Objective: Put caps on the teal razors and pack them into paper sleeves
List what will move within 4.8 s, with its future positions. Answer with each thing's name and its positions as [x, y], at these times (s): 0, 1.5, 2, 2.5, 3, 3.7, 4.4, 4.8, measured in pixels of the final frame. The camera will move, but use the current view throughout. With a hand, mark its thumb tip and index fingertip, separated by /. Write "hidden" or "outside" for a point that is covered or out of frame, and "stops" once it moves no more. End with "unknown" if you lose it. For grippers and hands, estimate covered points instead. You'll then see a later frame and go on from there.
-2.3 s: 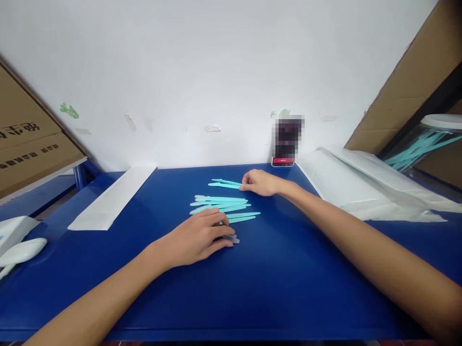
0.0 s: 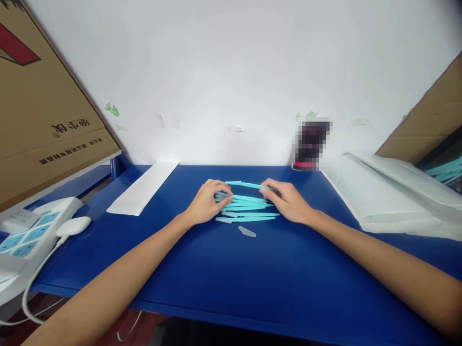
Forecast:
teal razor: [243, 184] [251, 180] [251, 181] [251, 191] hidden hidden hidden hidden
translucent razor cap: [247, 232] [223, 178] [227, 178] [235, 191] hidden hidden hidden hidden
bunch of teal razors: [245, 209] [245, 209] [245, 209] [245, 209] [242, 206] [227, 213] [277, 184] [241, 200]
white paper sleeve: [146, 186] [146, 186] [146, 186] [146, 186] [140, 188] [181, 183] [171, 162] [187, 174]
left hand: [233, 197]/[233, 195] [222, 178]/[217, 178] [226, 183]/[222, 180] [232, 192]/[233, 193] [177, 168]/[179, 165] [192, 189]/[189, 166] [170, 151]/[184, 154] [178, 159]/[197, 165]
right hand: [261, 186]/[263, 194] [266, 182]/[271, 193] [266, 182]/[274, 194] [264, 188]/[274, 199] [254, 202]/[251, 187] [242, 215]/[240, 211] [253, 195]/[267, 203] [250, 207]/[257, 213]

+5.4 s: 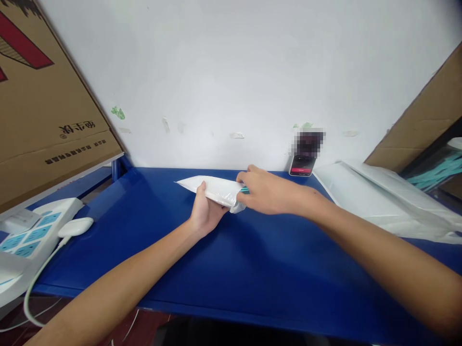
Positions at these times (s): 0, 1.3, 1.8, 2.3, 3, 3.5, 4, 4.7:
white paper sleeve: [212, 189] [330, 174] hidden hidden [367, 197] [367, 197] [357, 189] [271, 201]
left hand: [208, 178]/[226, 179] [243, 217]/[270, 248] [244, 219]/[271, 235] [248, 222]/[271, 234] [242, 201]/[249, 206] [209, 189]/[201, 196] [210, 190]/[201, 196] [218, 192]/[217, 189]
right hand: [241, 193]/[241, 193] [312, 83]/[336, 107] unknown

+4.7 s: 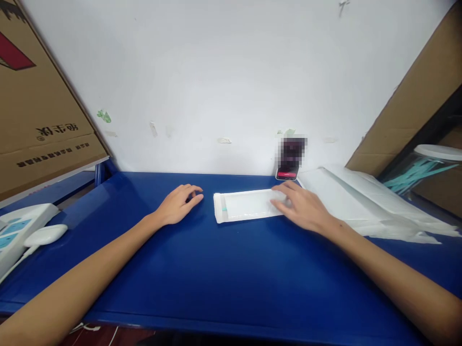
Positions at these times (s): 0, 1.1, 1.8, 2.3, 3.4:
white paper sleeve: [254, 205] [238, 190] [235, 195] [230, 179] [224, 201]
left hand: [204, 196]/[203, 193] [203, 194]/[201, 181] [201, 199]/[198, 204] [201, 206]/[208, 196] [200, 209]/[209, 199]
right hand: [276, 198]/[274, 192] [278, 190]/[281, 195] [268, 183]/[263, 178] [259, 155]/[248, 151] [239, 209]/[237, 195]

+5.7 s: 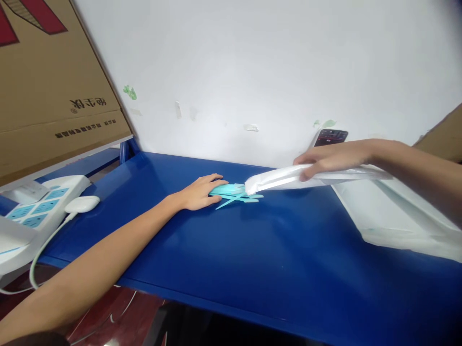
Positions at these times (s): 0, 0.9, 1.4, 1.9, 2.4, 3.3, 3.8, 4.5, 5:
white paper sleeve: [310, 176] [304, 175] [287, 180] [305, 179] [244, 215] [172, 180] [168, 179] stops
white paper sleeve: hidden hidden hidden hidden hidden [365, 208] [315, 212] [317, 220] [325, 231]
left hand: [221, 197]/[229, 184] [226, 189]/[233, 185] [229, 189]/[232, 188] [229, 190]/[231, 183] [231, 175]/[240, 170] [198, 169]/[202, 163] [225, 192]/[229, 188] [226, 191]/[232, 186] [226, 190]/[231, 184]
right hand: [297, 178]/[299, 180] [292, 177]/[290, 175] [278, 180]/[276, 180] [316, 164]/[306, 162] [264, 190]/[244, 177] [332, 196]/[341, 184] [342, 220]/[308, 202] [332, 231]/[337, 220] [341, 248]/[318, 216]

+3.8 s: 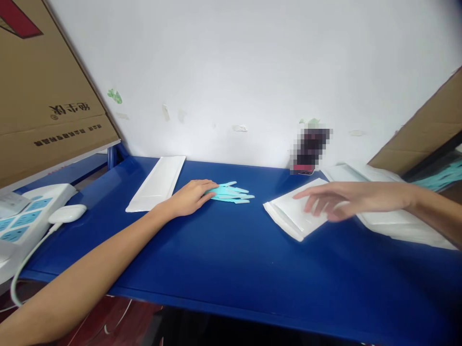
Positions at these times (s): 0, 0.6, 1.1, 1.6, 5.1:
white paper sleeve: [302, 209] [304, 216] [313, 226] hidden [275, 178]
right hand: [326, 215]/[295, 199] [318, 226]/[323, 215] [327, 242]/[306, 212] unknown

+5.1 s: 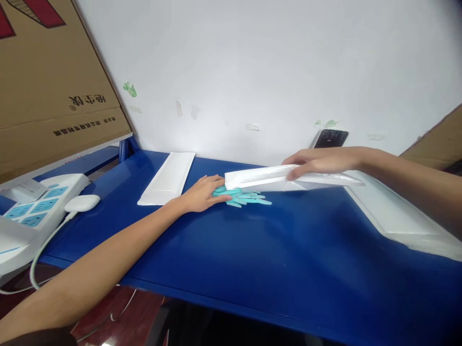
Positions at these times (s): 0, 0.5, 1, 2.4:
white paper sleeve: [291, 178] [291, 182] [327, 179] [335, 194]
bunch of teal razors: [228, 191] [226, 192] [241, 188] [244, 192]
left hand: [233, 197]/[232, 188] [229, 192]/[233, 189] [229, 190]/[235, 184] [229, 158]/[243, 166]
right hand: [286, 177]/[282, 180] [284, 183]/[277, 180] [320, 176]/[317, 180] [319, 189]/[300, 182]

